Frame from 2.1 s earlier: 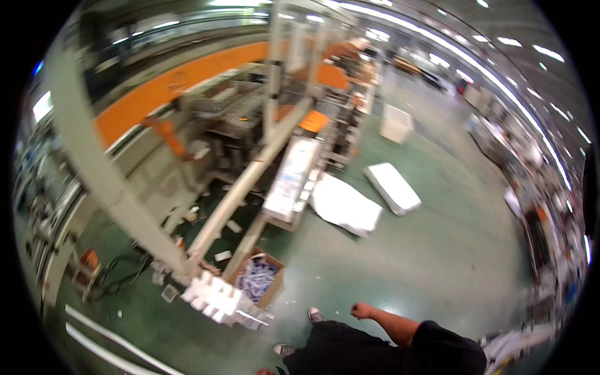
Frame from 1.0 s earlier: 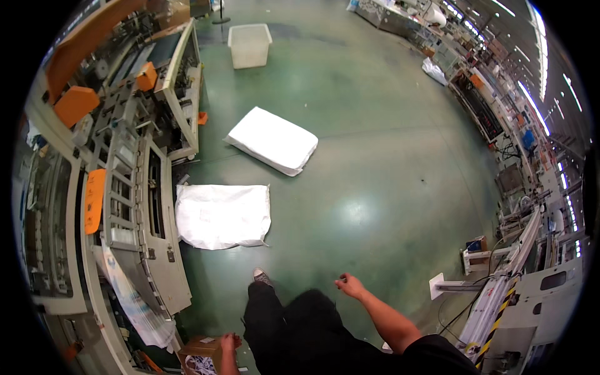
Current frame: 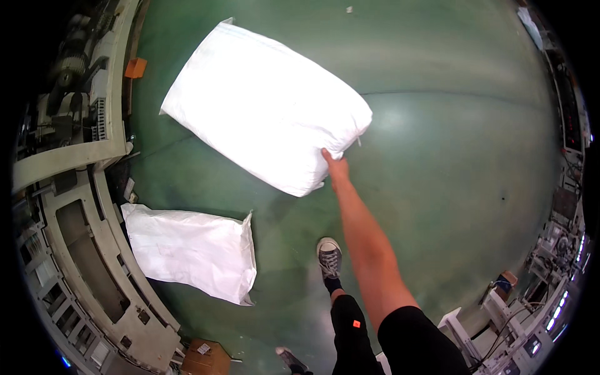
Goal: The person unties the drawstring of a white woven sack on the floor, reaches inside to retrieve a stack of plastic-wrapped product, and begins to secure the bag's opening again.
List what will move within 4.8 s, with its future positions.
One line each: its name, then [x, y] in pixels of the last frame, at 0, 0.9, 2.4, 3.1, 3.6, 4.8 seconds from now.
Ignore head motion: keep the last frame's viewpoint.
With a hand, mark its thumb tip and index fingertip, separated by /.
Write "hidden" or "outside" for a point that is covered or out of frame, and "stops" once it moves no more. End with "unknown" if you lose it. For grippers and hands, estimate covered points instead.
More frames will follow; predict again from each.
full white woven sack: [265, 108] [259, 135] [263, 238] [284, 298] [283, 297] [286, 301]
slack white woven sack: [192, 251] [192, 251] [192, 251] [219, 314] [229, 352] [229, 352]
left hand: [226, 358]/[226, 357] [240, 372]/[234, 371] [250, 258]/[247, 253] [244, 334]/[238, 336] [264, 317]/[263, 315] [282, 309]/[283, 307]
right hand: [323, 149]/[338, 157] [319, 169]/[325, 170] [340, 252]/[346, 252] [348, 298]/[348, 295] [340, 299]/[339, 294] [338, 302]/[345, 301]

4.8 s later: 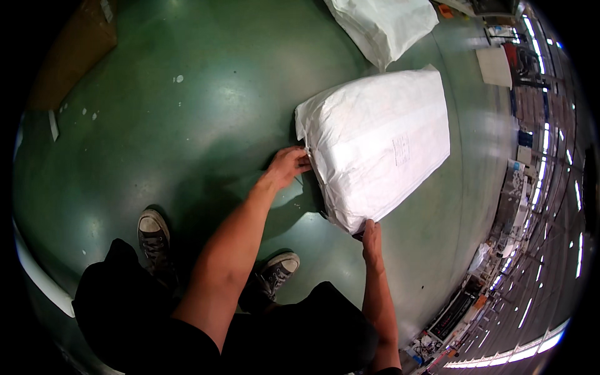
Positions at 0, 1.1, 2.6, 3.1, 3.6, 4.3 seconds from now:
white tie string: [308, 157] [293, 147] [300, 162] [298, 166] [308, 158] [305, 156]
left hand: [305, 151]/[308, 150] [273, 140]/[279, 132] [302, 149]/[305, 152] [304, 151]/[309, 152] [308, 154]/[310, 154] [306, 157]/[305, 160]
right hand: [370, 219]/[364, 229] [367, 222]/[363, 225] [311, 155]/[311, 153] [307, 161]/[310, 157] [315, 164]/[316, 161] [326, 164]/[326, 160]

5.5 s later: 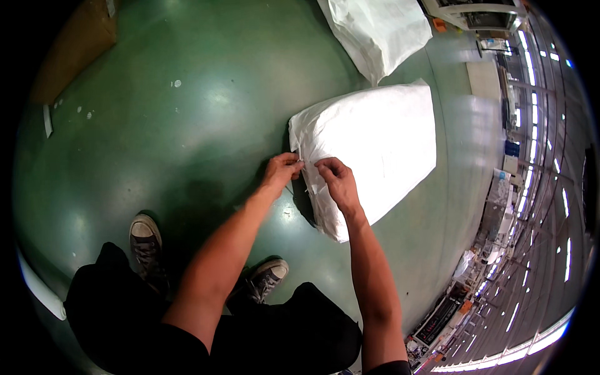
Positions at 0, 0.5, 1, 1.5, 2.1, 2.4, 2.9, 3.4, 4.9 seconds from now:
white tie string: [302, 165] [279, 150] [298, 171] [265, 115] [279, 160] [295, 188] [297, 154] [288, 158] [281, 205]
left hand: [304, 162]/[302, 160] [259, 143]/[261, 135] [301, 155]/[301, 154] [232, 100]/[241, 109] [305, 163]/[306, 164] [294, 168]/[297, 175] [290, 151]/[293, 154] [287, 162]/[297, 166] [284, 179]/[282, 179]
right hand: [321, 169]/[319, 167] [319, 168]/[316, 167] [320, 169]/[317, 167] [322, 171]/[319, 169] [322, 169]/[319, 167] [324, 167]/[318, 165] [325, 168]/[320, 166] [324, 167]/[319, 165] [277, 232]/[284, 235]

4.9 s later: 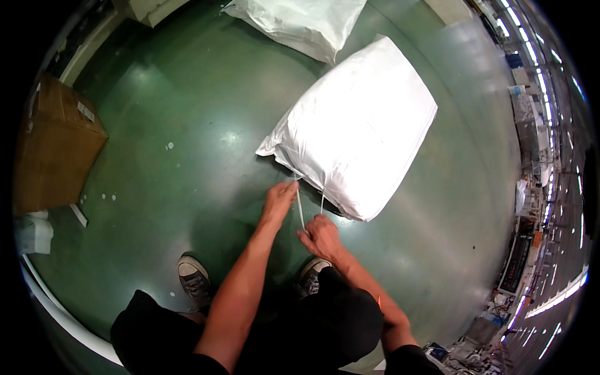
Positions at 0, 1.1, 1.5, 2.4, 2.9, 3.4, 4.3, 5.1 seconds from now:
white tie string: [301, 208] [292, 240] [298, 232] [302, 203] [248, 189] [248, 202] [311, 207] [358, 231]
left hand: [288, 183]/[289, 185] [310, 201]/[309, 200] [308, 198]/[307, 190] [298, 183]/[292, 203] [214, 158]/[211, 145] [316, 202]/[318, 194] [303, 243]/[306, 241] [306, 163]/[301, 168]
right hand: [301, 232]/[309, 233] [324, 219]/[325, 195] [319, 206]/[322, 203] [333, 225]/[332, 209] [311, 224]/[316, 202] [324, 225]/[330, 208] [313, 231]/[313, 230] [322, 226]/[332, 206]

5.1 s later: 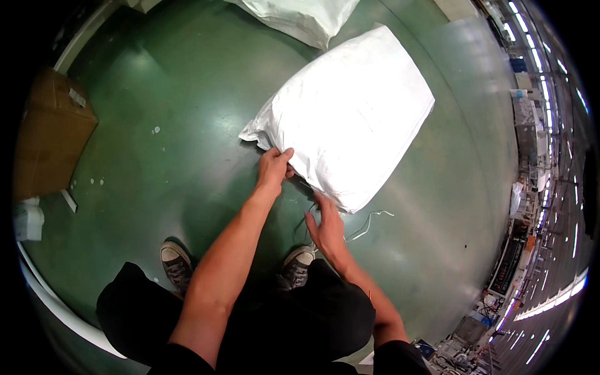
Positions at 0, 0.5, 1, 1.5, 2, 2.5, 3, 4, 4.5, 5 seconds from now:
folded stack of plastic bags: hidden hidden [297, 158] [276, 167] [256, 175] [201, 166] [146, 186] [119, 177] [88, 203] [70, 254]
blue and white plastic band: hidden hidden hidden hidden [252, 167] [200, 151] [181, 136] [153, 112] [228, 102] hidden
left hand: [294, 151]/[289, 155] [308, 162]/[307, 157] [283, 191]/[284, 189] [305, 153]/[273, 133] [240, 186]/[244, 175] [172, 192]/[187, 158] [153, 195]/[142, 155] [111, 193]/[108, 135] [93, 223]/[84, 195] [83, 273]/[75, 254]
right hand: [307, 216]/[319, 196] [339, 152]/[343, 146] [328, 150]/[335, 145] [310, 154]/[320, 148] [292, 163]/[301, 141] [225, 177]/[240, 123] [151, 190]/[144, 172] [133, 110]/[134, 110] [247, 56]/[253, 59] unknown

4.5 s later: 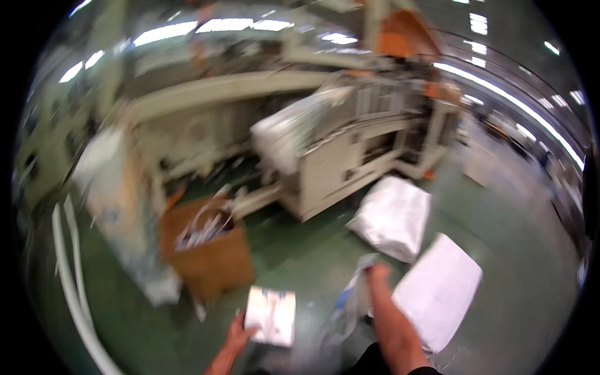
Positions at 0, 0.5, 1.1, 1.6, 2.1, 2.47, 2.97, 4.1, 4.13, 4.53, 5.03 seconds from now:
folded stack of plastic bags: [271, 317] [219, 334] [233, 325] [209, 305] [204, 319] [197, 317] [206, 315] [210, 321] [211, 322] [208, 330] [210, 324]
blue and white plastic band: [349, 295] [243, 164] [220, 213] stops
left hand: [261, 330]/[254, 311] [218, 352]/[207, 337] [209, 311]/[217, 298] [229, 331]/[213, 311] [200, 320]/[197, 306] [206, 322]/[204, 309] [224, 334]/[221, 322] [230, 341]/[225, 331] [230, 342]/[225, 331] [228, 349]/[223, 338] [231, 348]/[225, 337]
right hand: [371, 268]/[374, 270] [223, 184]/[218, 186] [242, 310]/[242, 302] [230, 318]/[238, 285] [221, 330]/[227, 313] [222, 335]/[221, 325] [228, 330]/[219, 321] [233, 338]/[220, 330] [233, 339]/[222, 331] [232, 354]/[229, 351] [227, 344]/[217, 336]

